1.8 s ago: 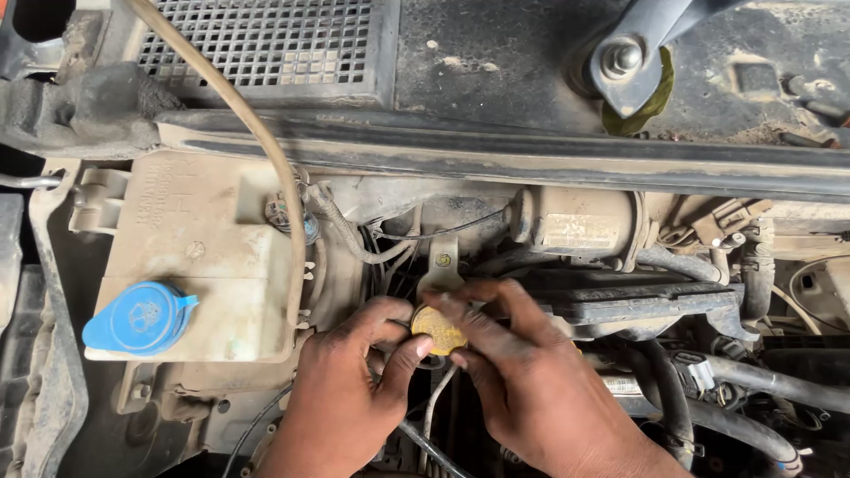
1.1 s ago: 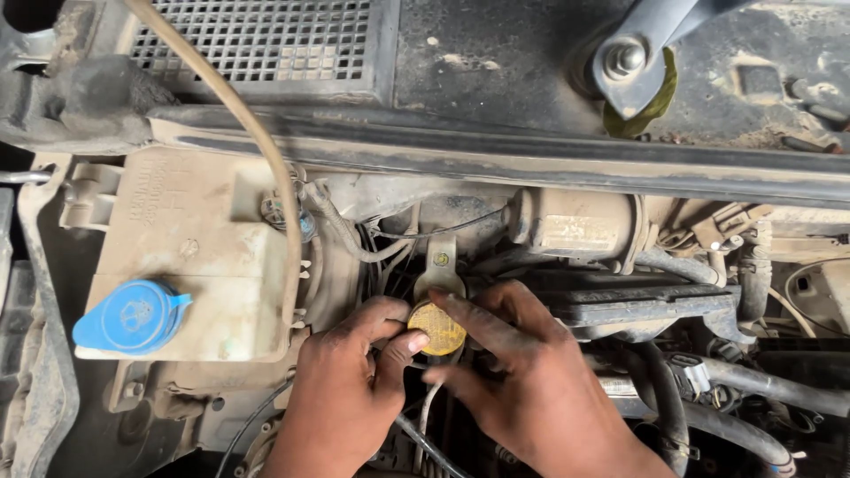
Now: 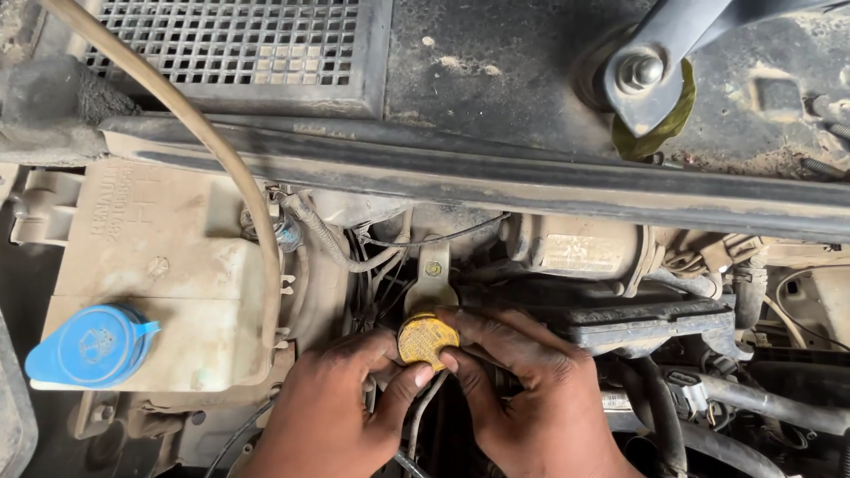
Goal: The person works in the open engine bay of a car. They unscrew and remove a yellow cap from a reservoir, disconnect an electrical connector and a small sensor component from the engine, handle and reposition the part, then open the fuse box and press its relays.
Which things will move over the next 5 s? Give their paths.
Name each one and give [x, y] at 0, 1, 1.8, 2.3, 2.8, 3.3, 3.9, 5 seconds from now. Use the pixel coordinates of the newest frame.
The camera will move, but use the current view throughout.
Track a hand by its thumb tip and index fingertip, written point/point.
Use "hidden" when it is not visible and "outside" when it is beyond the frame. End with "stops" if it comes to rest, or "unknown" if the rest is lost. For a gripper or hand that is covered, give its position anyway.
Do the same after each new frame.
left hand: [426, 370]/[408, 366] [408, 350]/[397, 341] [401, 340]/[392, 336] [411, 338]/[391, 326] [406, 342]/[391, 319] [409, 339]/[388, 330] [411, 337]/[390, 334] [400, 346]/[396, 322]
right hand: [449, 360]/[446, 320] [418, 376]/[438, 303] [424, 370]/[452, 315] [426, 374]/[430, 295] [428, 367]/[430, 290] [431, 367]/[427, 302] [422, 369]/[421, 305] [426, 375]/[403, 312]

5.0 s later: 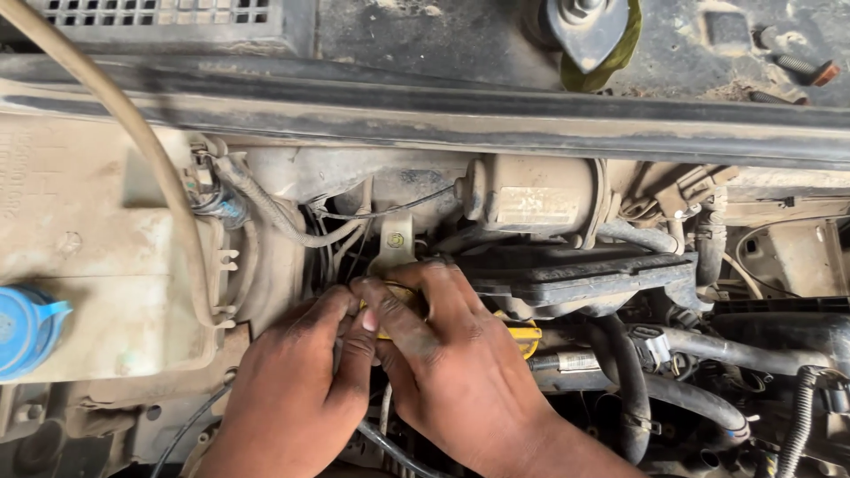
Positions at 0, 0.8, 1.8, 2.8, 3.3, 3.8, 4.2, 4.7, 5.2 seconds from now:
left hand: [362, 323]/[358, 298] [373, 320]/[353, 305] [381, 314]/[347, 297] [381, 319]/[354, 309] [363, 336]/[353, 339] [377, 311]/[347, 309] [391, 311]/[357, 301] [366, 310]/[338, 305] [380, 307]/[347, 305]
right hand: [389, 350]/[359, 282] [382, 340]/[377, 268] [392, 352]/[387, 275] [395, 352]/[401, 279] [418, 368]/[373, 278] [401, 344]/[396, 274] [395, 344]/[393, 276] [377, 348]/[397, 273] [378, 347]/[374, 260]

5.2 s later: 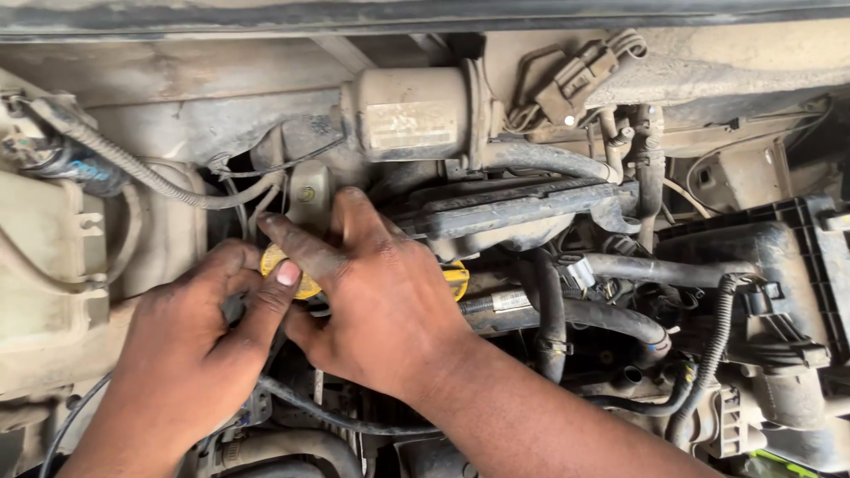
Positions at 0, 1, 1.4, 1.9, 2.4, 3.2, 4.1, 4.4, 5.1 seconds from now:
round electrical plug on corrugated cable: [23, 130] [23, 130] [67, 129] [52, 115] [78, 123] [206, 101] [134, 252] [153, 244] outside
left hand: [296, 270]/[267, 273] [263, 259]/[260, 287] [236, 262]/[251, 253] [256, 288]/[255, 272] [260, 287]/[262, 272] [258, 280]/[250, 273] [199, 262]/[160, 210] [184, 248]/[179, 230] [219, 266]/[181, 246]
right hand: [291, 309]/[268, 216] [306, 323]/[317, 233] [48, 169]/[61, 95] [42, 128]/[34, 106] [109, 83]/[107, 128] [223, 73]/[184, 129] [46, 182]/[157, 196] [49, 168]/[157, 190] outside/[82, 142]

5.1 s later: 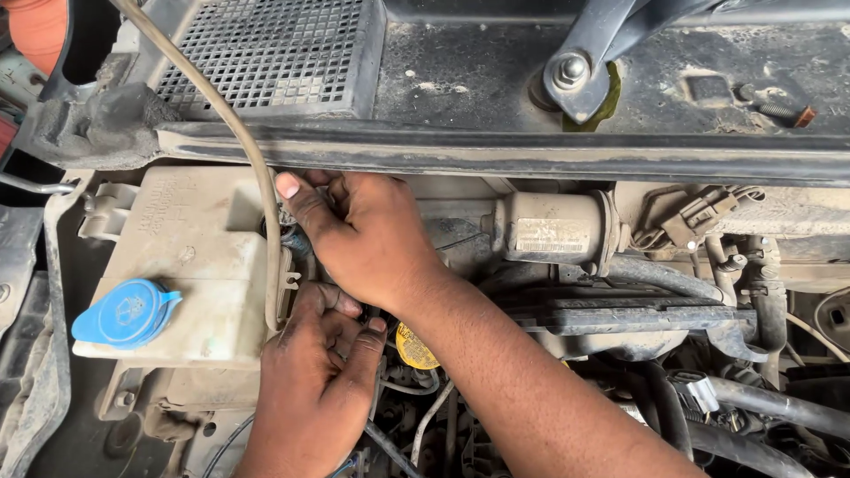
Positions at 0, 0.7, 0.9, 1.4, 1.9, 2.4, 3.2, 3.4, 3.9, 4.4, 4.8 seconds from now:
round electrical plug on corrugated cable: [288, 212] [277, 219] [274, 217] [274, 227] stops
left hand: [373, 327]/[351, 307] [377, 330]/[346, 295] [378, 326]/[351, 299] [371, 335]/[347, 302] [365, 340]/[345, 303] [367, 347]/[346, 317] [364, 349]/[353, 327] [369, 347]/[352, 333] [380, 359]/[359, 344] outside outside
right hand: [281, 181]/[315, 229] [286, 219]/[297, 201] [278, 220]/[291, 201] [259, 213]/[268, 190] [254, 241]/[268, 210] [262, 240]/[278, 216] [418, 421]/[424, 339] outside/[656, 451] outside outside outside

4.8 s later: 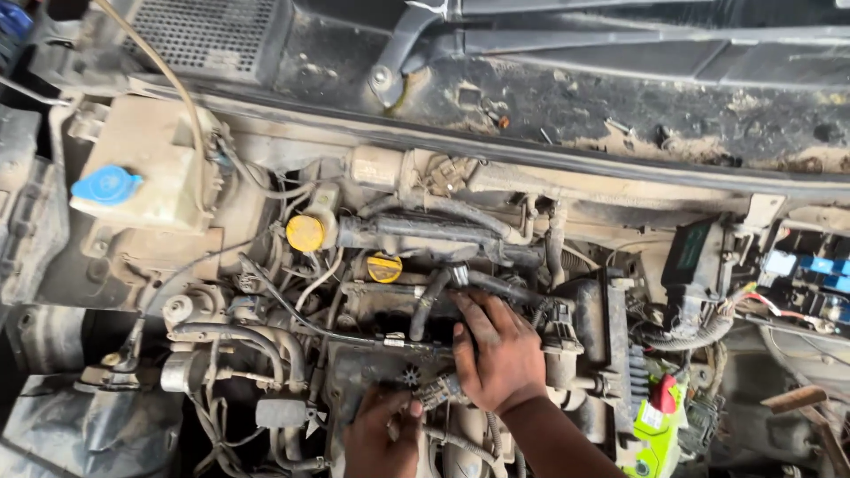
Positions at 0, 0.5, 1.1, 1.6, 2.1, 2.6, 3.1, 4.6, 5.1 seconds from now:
grey rectangular sensor connector: [437, 392] [433, 388] [425, 383] [424, 382] [431, 374] [434, 377] stops
left hand: [417, 407]/[417, 397] [411, 398]/[423, 413] [408, 390]/[422, 407] [407, 389]/[416, 418] [405, 387]/[417, 409] [409, 386]/[421, 411] [412, 387]/[422, 411] [421, 377]/[432, 397] [416, 376]/[427, 377]
right hand: [463, 334]/[456, 294] [457, 331]/[453, 295] [430, 380]/[425, 333] [431, 379]/[426, 350] [432, 400]/[434, 356] [438, 406]/[438, 355] [440, 408]/[441, 360] [453, 386]/[438, 349] [447, 381]/[434, 349]

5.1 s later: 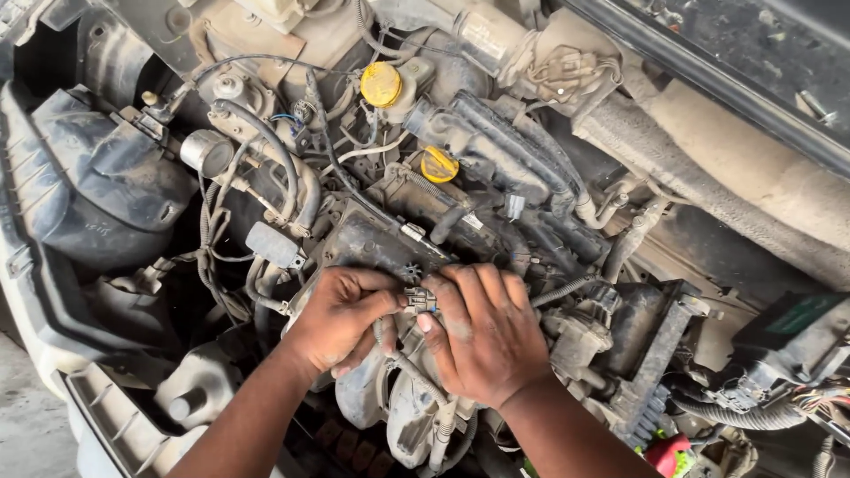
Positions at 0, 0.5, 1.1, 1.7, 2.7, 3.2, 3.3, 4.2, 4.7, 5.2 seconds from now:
left hand: [399, 296]/[409, 305] [404, 298]/[405, 312] [405, 295]/[408, 311] [402, 299]/[406, 315] [403, 300]/[412, 308] [400, 300]/[411, 307] [403, 301]/[412, 312] [410, 304]/[419, 314] [409, 309]/[418, 319] [411, 308]/[404, 330]
right hand: [426, 316]/[433, 275] [423, 311]/[431, 273] [426, 308]/[432, 271] [425, 309]/[432, 273] [428, 311]/[431, 274] [433, 317]/[434, 276] [432, 309]/[434, 278] [423, 315]/[435, 284] [431, 327]/[440, 298] [424, 333]/[439, 303]

